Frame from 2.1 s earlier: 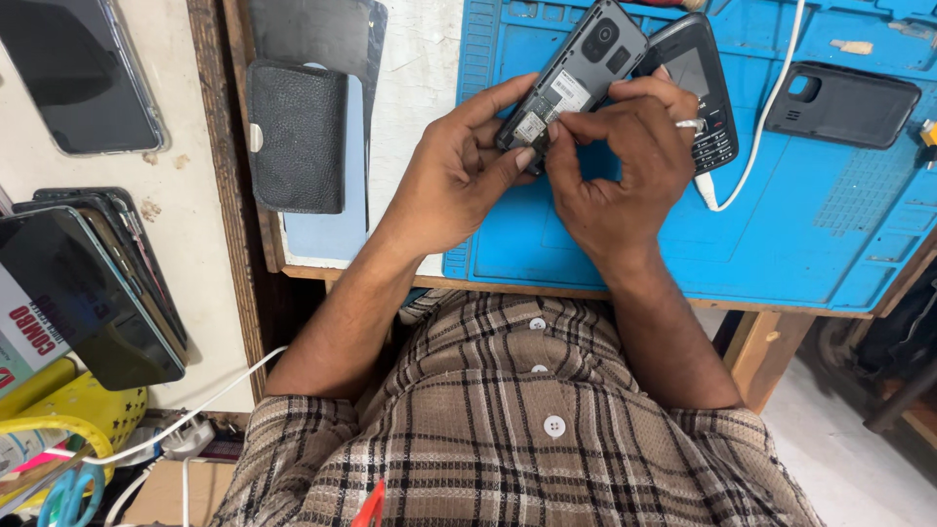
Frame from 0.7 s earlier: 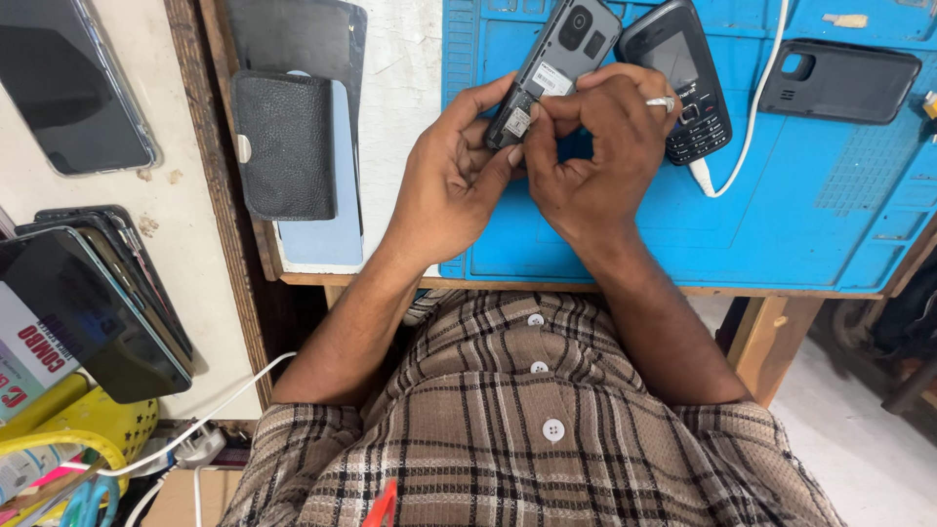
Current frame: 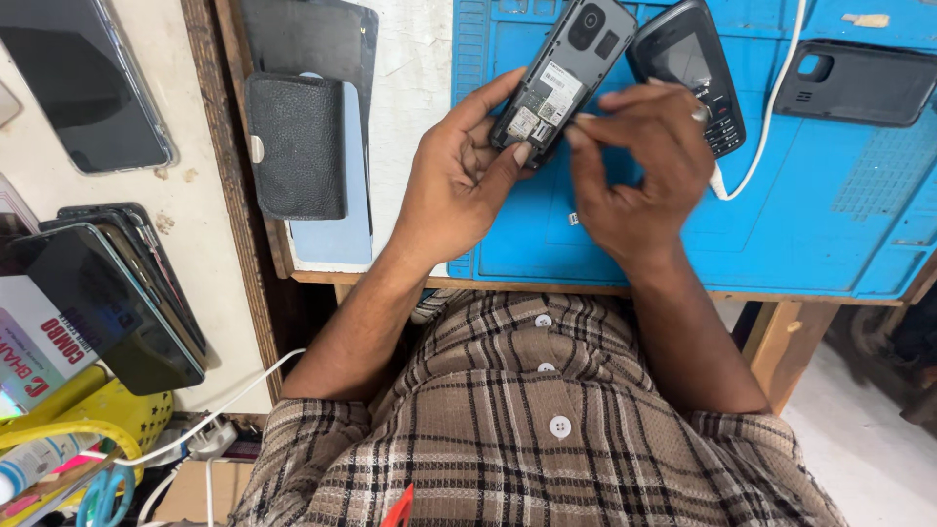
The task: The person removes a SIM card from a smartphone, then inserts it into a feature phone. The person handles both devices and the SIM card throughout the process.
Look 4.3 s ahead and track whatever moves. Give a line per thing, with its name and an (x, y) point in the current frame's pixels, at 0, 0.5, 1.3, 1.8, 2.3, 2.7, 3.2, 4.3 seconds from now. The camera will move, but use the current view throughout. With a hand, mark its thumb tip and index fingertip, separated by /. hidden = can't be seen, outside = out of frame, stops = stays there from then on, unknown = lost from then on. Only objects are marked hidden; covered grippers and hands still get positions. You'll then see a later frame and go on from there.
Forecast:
gray-backed feature phone: (564, 81) (563, 88) (531, 99) (521, 128) (505, 135) (497, 133) (493, 133) (490, 137)
SIM card: (572, 218) (572, 218) (570, 204) (564, 144) (502, 107) (484, 115) (470, 116) (459, 124)
small metal pry tool: (577, 119) (648, 189) (638, 166) hidden hidden hidden hidden hidden
left hand: (524, 151)/(522, 69) (519, 153)/(524, 77) (473, 133)/(492, 80) (477, 148)/(487, 96) (468, 144)/(479, 99) (461, 148)/(472, 100) (458, 146)/(462, 92) (448, 138)/(442, 69)
right hand: (574, 128)/(588, 125) (635, 190)/(653, 196) (574, 221)/(572, 210) (589, 149)/(582, 142) (520, 103)/(519, 92) (505, 110)/(504, 104) (493, 111)/(490, 103) (512, 115)/(478, 118)

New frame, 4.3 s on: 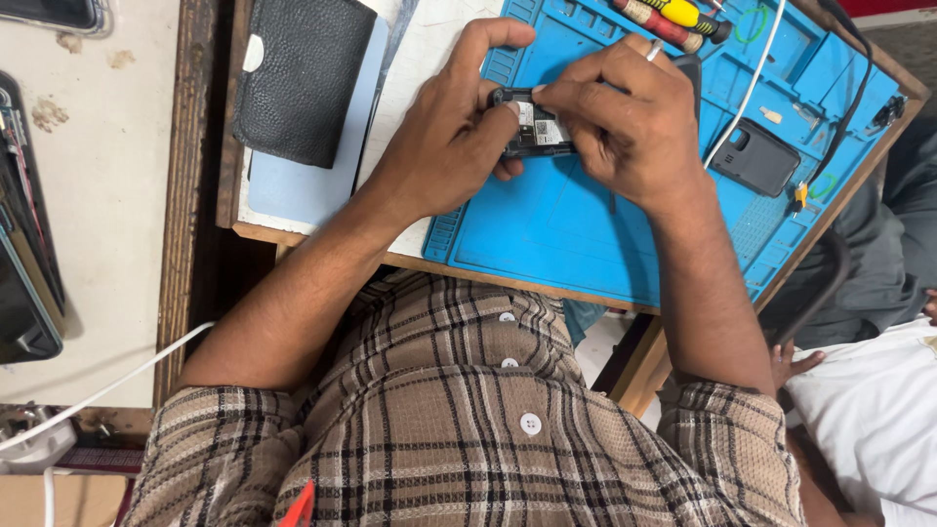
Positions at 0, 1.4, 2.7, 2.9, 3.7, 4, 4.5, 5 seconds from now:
right hand: (570, 108)/(550, 99) (556, 111)/(549, 99) (558, 106)/(539, 98) (546, 107)/(542, 101) (556, 103)/(548, 89) (550, 108)/(548, 96) (549, 129)/(541, 109) (525, 164)/(543, 113)

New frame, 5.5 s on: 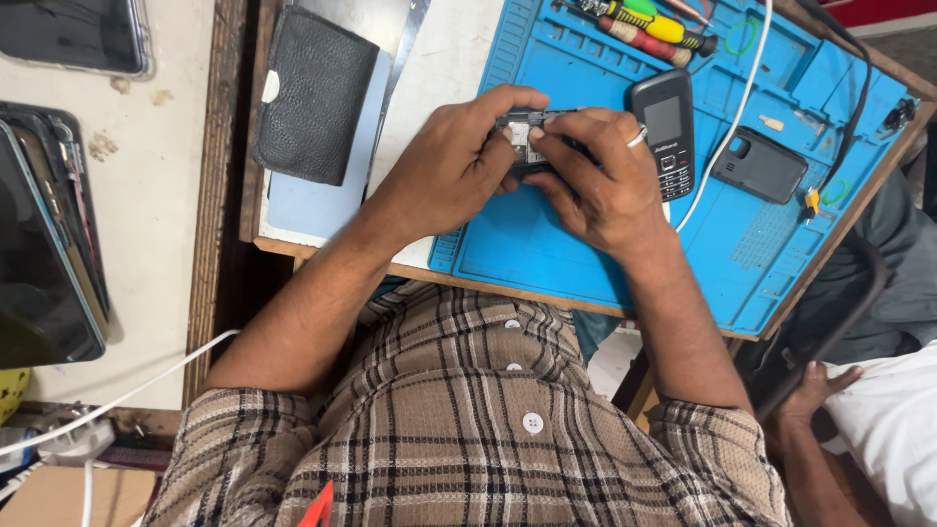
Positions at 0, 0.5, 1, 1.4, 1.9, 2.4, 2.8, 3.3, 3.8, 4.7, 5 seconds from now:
gray-backed feature phone: (539, 141) (563, 135) (562, 144) (547, 138) (547, 136) (541, 126) (541, 105) (496, 113) (490, 134) (492, 101) (517, 51)
SIM card: (534, 130) (556, 129) (548, 134) hidden hidden hidden hidden hidden hidden hidden hidden
left hand: (508, 131)/(540, 100) (517, 142)/(560, 104) (522, 144)/(565, 106) (518, 135)/(555, 97) (516, 124)/(550, 97) (507, 116)/(544, 80) (486, 102)/(530, 72) (465, 99)/(489, 68) (475, 125)/(484, 96) (492, 146)/(484, 48) (510, 96)/(508, 15)
right hand: (527, 178)/(536, 136) (542, 169)/(556, 141) (539, 175)/(547, 141) (544, 168)/(548, 130) (546, 176)/(556, 132) (533, 153)/(544, 116) (521, 149)/(554, 109) (684, 190)/(722, 178) (636, 202)/(657, 192) (771, 232)/(810, 207) (825, 283)/(872, 269)

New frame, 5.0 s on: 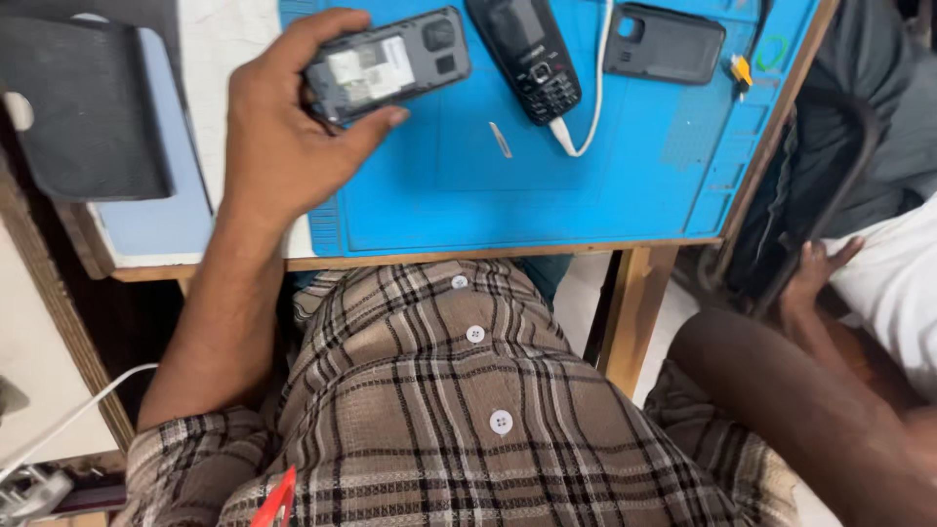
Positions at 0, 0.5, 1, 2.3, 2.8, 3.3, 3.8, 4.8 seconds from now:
gray-backed feature phone: (387, 67) (468, 73) (444, 31) (578, 80) (578, 95) (581, 92) (577, 123) (580, 81)
black phone back cover with logo: (665, 44) (665, 44) (691, 96) (543, 70) (547, 84) (548, 79) (535, 107) (505, 63)
plain black phone back cover: hidden hidden hidden (739, 127) (739, 127) (739, 127) (739, 127) (755, 89)
left hand: (395, 118)/(360, 29) (469, 104)/(457, 32) (447, 70)/(429, 23) (560, 132)/(579, 36) (562, 150)/(589, 35) (559, 142)/(579, 31) (558, 160)/(589, 83) (578, 151)/(582, 67)
right hand: (797, 281)/(852, 260) (775, 265)/(831, 248) (700, 170)/(744, 131) (528, 159)/(667, 58) (532, 156)/(660, 41) (521, 148)/(675, 25) (644, 92)/(648, 59) (762, 105)/(785, 73)

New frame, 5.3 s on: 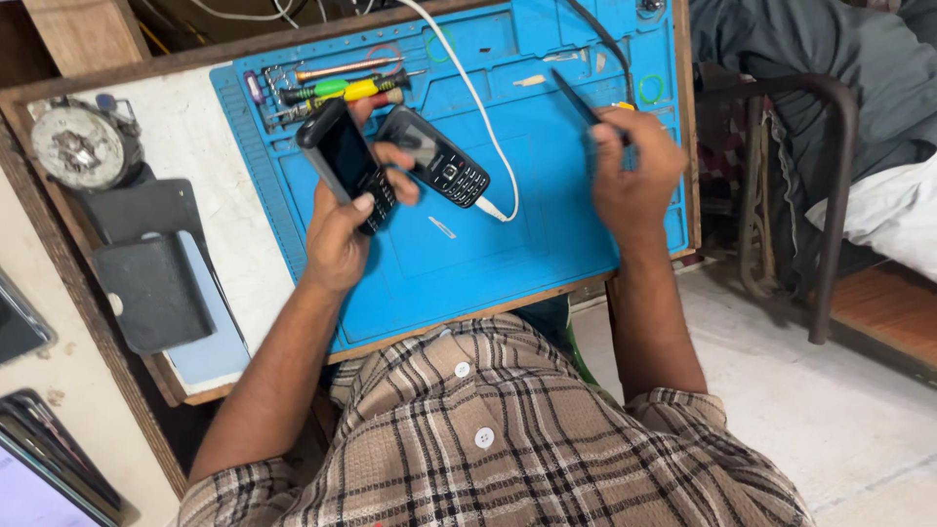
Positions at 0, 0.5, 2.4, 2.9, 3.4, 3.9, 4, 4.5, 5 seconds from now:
black keypad phone: (435, 158) (435, 158) (435, 158) (473, 163) (527, 93) (463, 103) (475, 104) (498, 108) (491, 119)
plain black phone back cover: (589, 110) (461, 168) (468, 210) (573, 207) stops
white charging cable: (476, 102) (476, 102) (476, 102) (476, 102) (450, 205) (448, 232) (452, 235) (461, 242) (475, 242)
left hand: (373, 198)/(367, 109) (307, 167)/(379, 123) unknown
right hand: (594, 119)/(606, 111) (481, 171)/(479, 132) (423, 229)/(413, 201) (422, 248)/(416, 194) (480, 204)/(455, 155) (428, 188)/(410, 180) (440, 190)/(424, 182) (463, 193)/(447, 184) (469, 195)/(449, 188)

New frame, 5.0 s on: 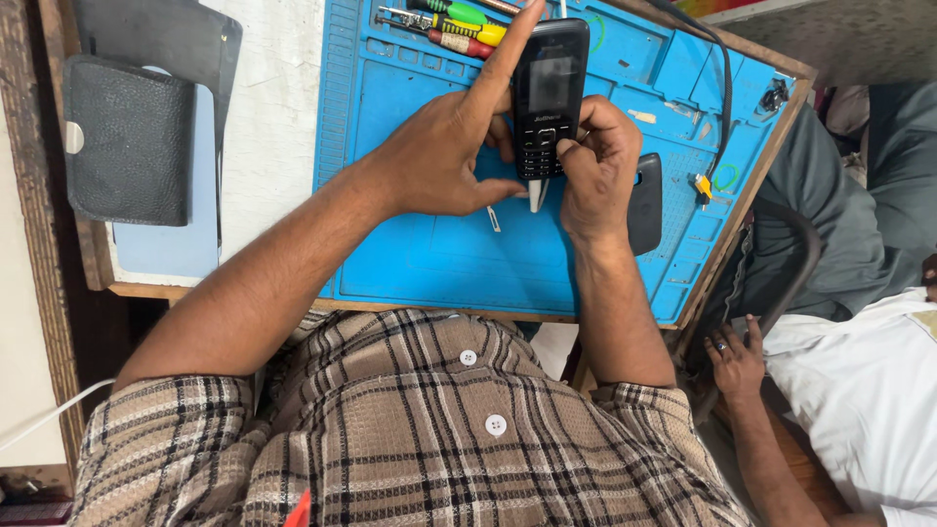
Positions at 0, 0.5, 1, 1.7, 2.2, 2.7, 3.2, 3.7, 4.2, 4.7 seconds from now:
left hand: (517, 190)/(519, 12) (517, 184)/(522, 20) (517, 184)/(529, 18) (524, 190)/outside (524, 189)/outside (524, 189)/outside (524, 186)/(538, 5) (524, 185)/(535, 7) stops

